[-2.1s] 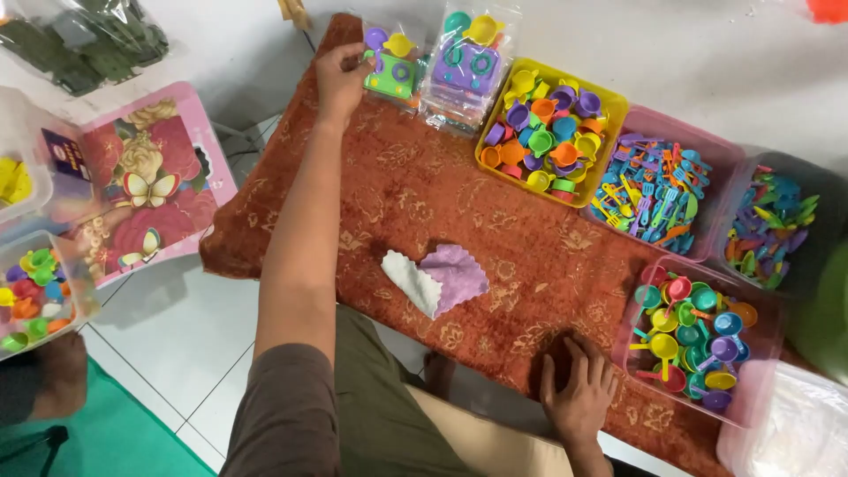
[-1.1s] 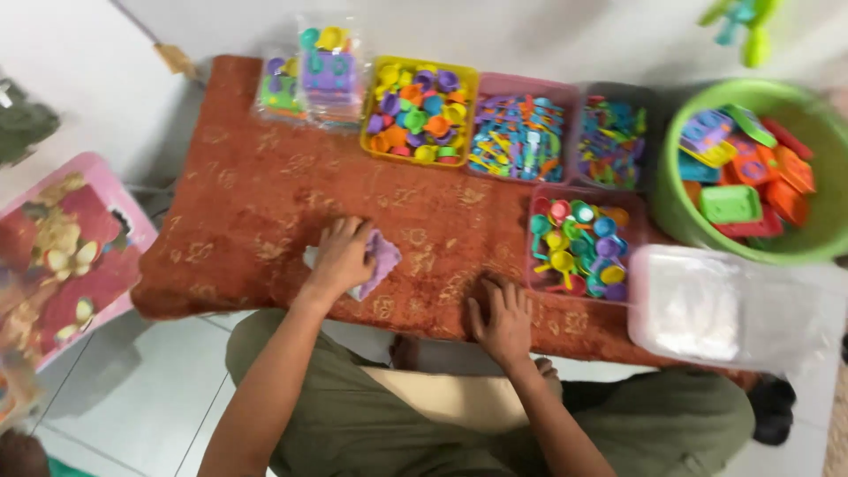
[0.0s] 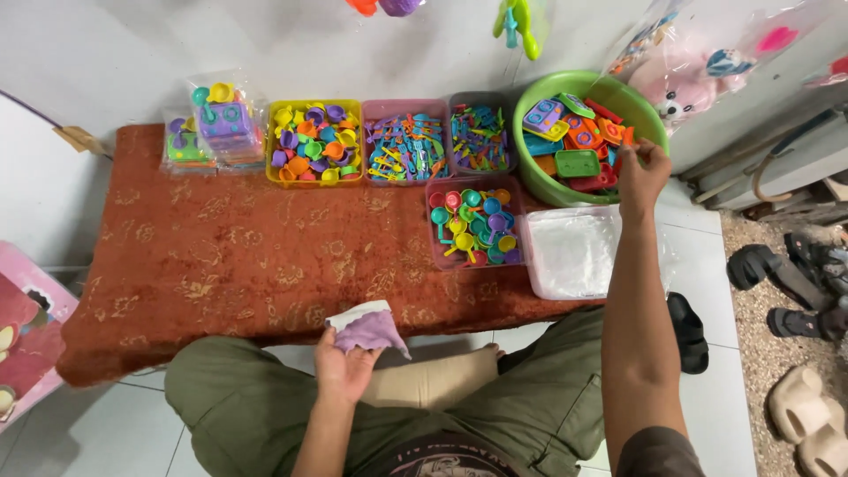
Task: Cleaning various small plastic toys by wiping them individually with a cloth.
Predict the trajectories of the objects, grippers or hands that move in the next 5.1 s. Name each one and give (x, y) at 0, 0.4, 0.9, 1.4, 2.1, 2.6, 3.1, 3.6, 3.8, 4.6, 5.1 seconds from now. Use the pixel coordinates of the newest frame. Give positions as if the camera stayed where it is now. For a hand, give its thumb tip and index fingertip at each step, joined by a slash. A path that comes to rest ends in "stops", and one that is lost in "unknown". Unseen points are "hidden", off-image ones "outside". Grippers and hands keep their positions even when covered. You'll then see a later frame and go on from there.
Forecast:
purple and white cloth: (368, 329) (393, 317) (363, 358) (368, 339) (348, 370) (366, 352) (379, 320) (396, 335) (400, 336) (376, 342) (393, 336)
orange toy stove: (627, 139) (422, 311) (390, 338) (375, 356) (383, 363) (400, 380) (408, 348) (379, 353) stops
left hand: (330, 327)/(354, 320) (356, 304)/(381, 298) (352, 343)/(372, 329) (345, 350)/(371, 332) (373, 350)/(370, 356) (394, 357)/(384, 344) (386, 356)/(338, 326) (391, 373)/(372, 323) (372, 366)/(371, 318) (376, 370)/(384, 325) (376, 372)/(377, 322)
right hand: (628, 149)/(631, 148) (414, 320)/(418, 318) (388, 346)/(380, 325) (379, 376)/(363, 360) (377, 378)/(381, 331) (397, 354)/(403, 318) (405, 335)/(415, 329) (395, 346)/(403, 332) (406, 339)/(418, 327) (398, 345)/(393, 343) (402, 342)/(407, 331)

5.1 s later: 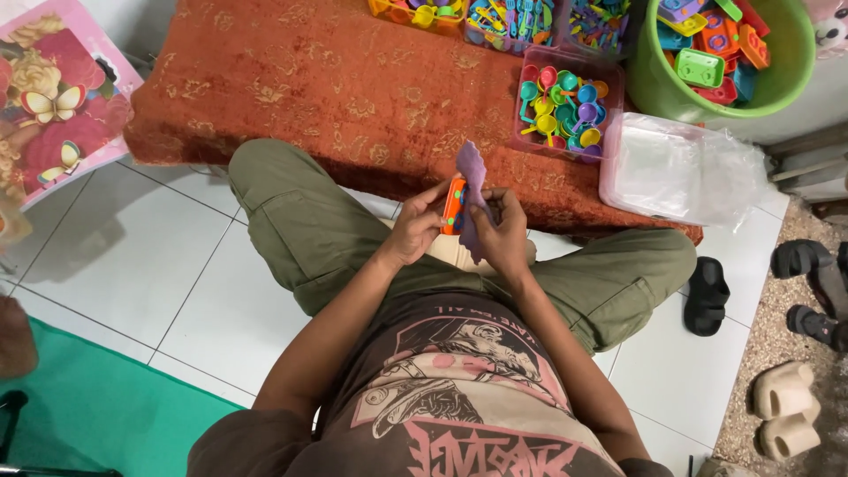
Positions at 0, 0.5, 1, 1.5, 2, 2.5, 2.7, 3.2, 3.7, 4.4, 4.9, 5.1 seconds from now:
purple and white cloth: (473, 192) (461, 182) (443, 193) (440, 190) (444, 194) (442, 194) (442, 179) (444, 180) (426, 182) (425, 197) (435, 202) (434, 198)
orange toy stove: (454, 205) (452, 214) (426, 220) (421, 213) (425, 215) stops
left hand: (444, 223)/(456, 179) (443, 219)/(456, 183) (433, 197)/(433, 190) (430, 192)/(430, 185) (436, 194)/(436, 186) (438, 193)/(436, 184) (446, 209)/(438, 220) (422, 177)/(444, 170) (399, 179)/(429, 187) (395, 169)/(408, 171) (401, 169)/(444, 213) (407, 173)/(436, 186)
right hand: (472, 206)/(481, 197) (466, 208)/(461, 193) (439, 226)/(443, 205) (486, 243)/(492, 218) (420, 281)/(416, 252) (375, 353)/(357, 324) (397, 225)/(396, 191) (425, 219)/(423, 184) (436, 222)/(428, 193) (427, 231)/(422, 211) (435, 219)/(438, 211) (436, 214)/(438, 210)

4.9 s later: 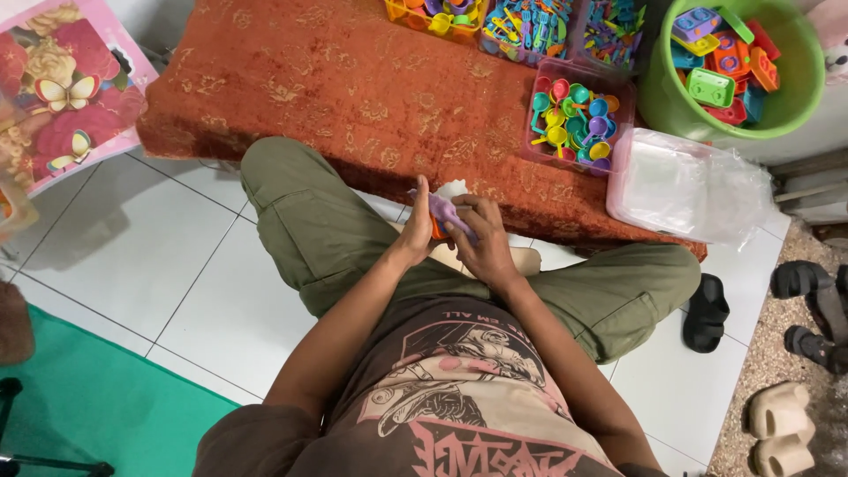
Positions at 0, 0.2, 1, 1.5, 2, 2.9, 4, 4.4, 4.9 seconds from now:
purple and white cloth: (447, 207) (446, 202) (431, 198) (451, 206) (443, 193) (426, 187) (474, 135) (485, 138) (513, 140)
orange toy stove: (435, 227) (436, 225) hidden hidden (435, 211) (457, 176) (469, 166) (480, 177) (501, 171)
left hand: (414, 173)/(455, 218) (419, 177)/(446, 190) (411, 158)/(449, 187) (427, 178)/(467, 189) (409, 167)/(459, 169) (428, 156)/(459, 169) (463, 125)/(491, 146) (478, 161)/(496, 151) (508, 185)/(509, 151)
right hand: (447, 223)/(449, 216) (448, 218)/(450, 215) (431, 232)/(437, 214) (448, 223)/(458, 225) (448, 223)/(448, 191) (440, 220)/(436, 189) (473, 178)/(477, 141) (486, 182)/(490, 144) (521, 180)/(500, 181)

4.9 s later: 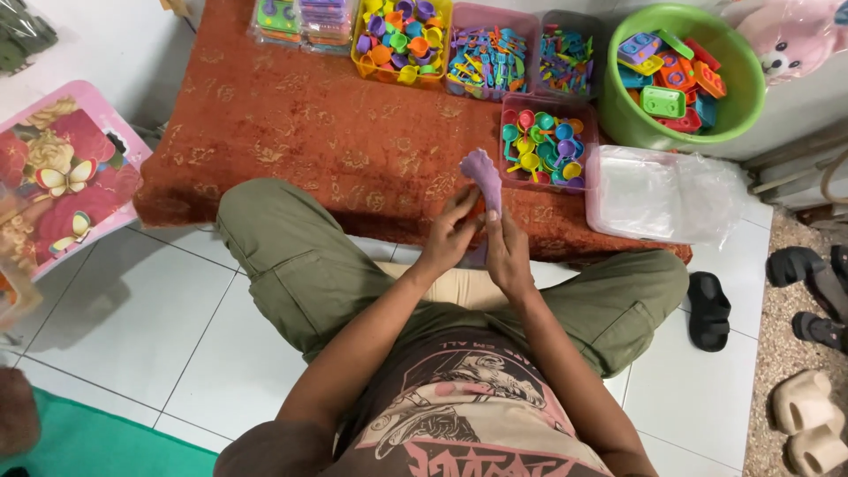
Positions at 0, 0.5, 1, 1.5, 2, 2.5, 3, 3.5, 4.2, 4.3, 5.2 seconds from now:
purple and white cloth: (484, 178) (489, 172) (467, 184) (467, 188) (462, 194) (467, 192) (462, 194) (460, 197) (442, 222) (447, 219) (453, 206)
orange toy stove: (477, 207) (482, 210) (468, 222) (469, 227) (464, 229) (461, 224) (466, 231) (455, 224) (441, 198) (440, 198) (451, 228)
left hand: (485, 219)/(482, 188) (497, 229)/(487, 179) (460, 197)/(475, 190) (462, 205)/(483, 213) (455, 203)/(474, 218) (452, 200)/(470, 211) (461, 207)/(475, 205) (442, 199)/(463, 207) (423, 188)/(440, 183) (425, 188)/(438, 185) (437, 202)/(458, 211)
right hand: (496, 214)/(477, 216) (512, 202)/(487, 207) (483, 212)/(481, 181) (485, 212)/(482, 182) (478, 220)/(471, 191) (479, 218)/(475, 195) (481, 214)/(477, 185) (475, 226)/(474, 198) (457, 247)/(451, 233) (461, 241)/(458, 232) (470, 225)/(472, 195)

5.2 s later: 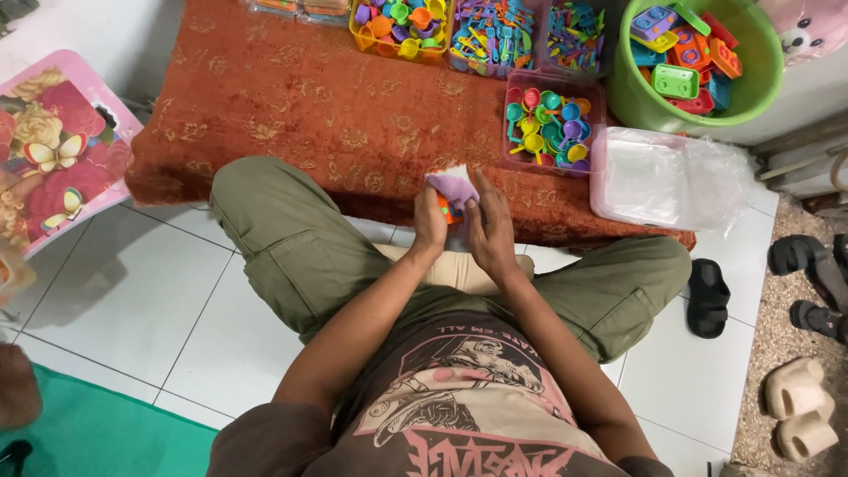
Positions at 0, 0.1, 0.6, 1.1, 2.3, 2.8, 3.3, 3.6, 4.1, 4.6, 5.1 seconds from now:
purple and white cloth: (453, 186) (457, 178) (439, 187) (450, 191) (434, 195) (457, 191) (435, 219) (441, 213) stops
orange toy stove: (450, 208) (454, 207) (448, 192) (441, 176) (446, 224) (440, 207) (435, 223) (431, 234) (424, 229) (427, 222) (428, 234)
left hand: (436, 181)/(458, 191) (440, 182)/(459, 194) (432, 179)/(449, 199) (433, 162)/(452, 161) (444, 213)/(451, 202) (456, 219)/(447, 196) (443, 253)/(445, 247) (447, 244)/(440, 238) (435, 241)/(436, 219) (437, 227)/(438, 222) (436, 230)/(435, 239)
right hand: (470, 206)/(473, 175) (472, 199)/(474, 169) (452, 215)/(447, 206) (466, 207)/(461, 202) (454, 210)/(446, 183) (469, 215)/(470, 175) (461, 232)/(426, 205) (469, 230)/(438, 200) (468, 231)/(429, 199) (465, 230)/(435, 196) (464, 232)/(431, 202)

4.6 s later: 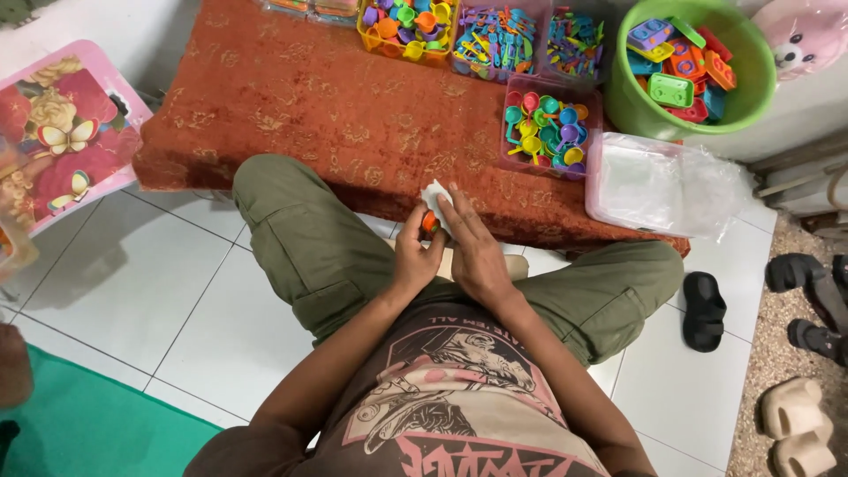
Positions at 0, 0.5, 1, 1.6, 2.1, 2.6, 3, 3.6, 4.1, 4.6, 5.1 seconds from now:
purple and white cloth: (437, 203) (438, 209) (441, 207) (447, 204) (453, 214) (446, 219) (455, 222) (459, 208) (473, 214) (454, 212) (451, 202)
orange toy stove: (429, 224) (430, 237) (436, 238) (440, 231) (438, 247) (442, 239) (446, 233) (448, 229) (450, 226) (440, 224) (435, 223)
left hand: (439, 229)/(440, 224) (438, 233)/(436, 241) (448, 237)/(444, 243) (458, 243)/(452, 248) (419, 193)/(417, 189) (419, 194)/(459, 203) (429, 203)/(456, 224) (423, 209)/(457, 218) (425, 213)/(457, 213) (435, 218)/(457, 208) (429, 222)/(447, 200)
right hand: (465, 231)/(438, 196) (464, 233)/(433, 202) (469, 234)/(441, 203) (469, 235)/(447, 202) (434, 255)/(427, 214) (450, 241)/(446, 219) (459, 231)/(455, 214) (469, 224)/(464, 211) (477, 214)/(486, 215) (451, 233)/(443, 223) (445, 230)/(438, 219)

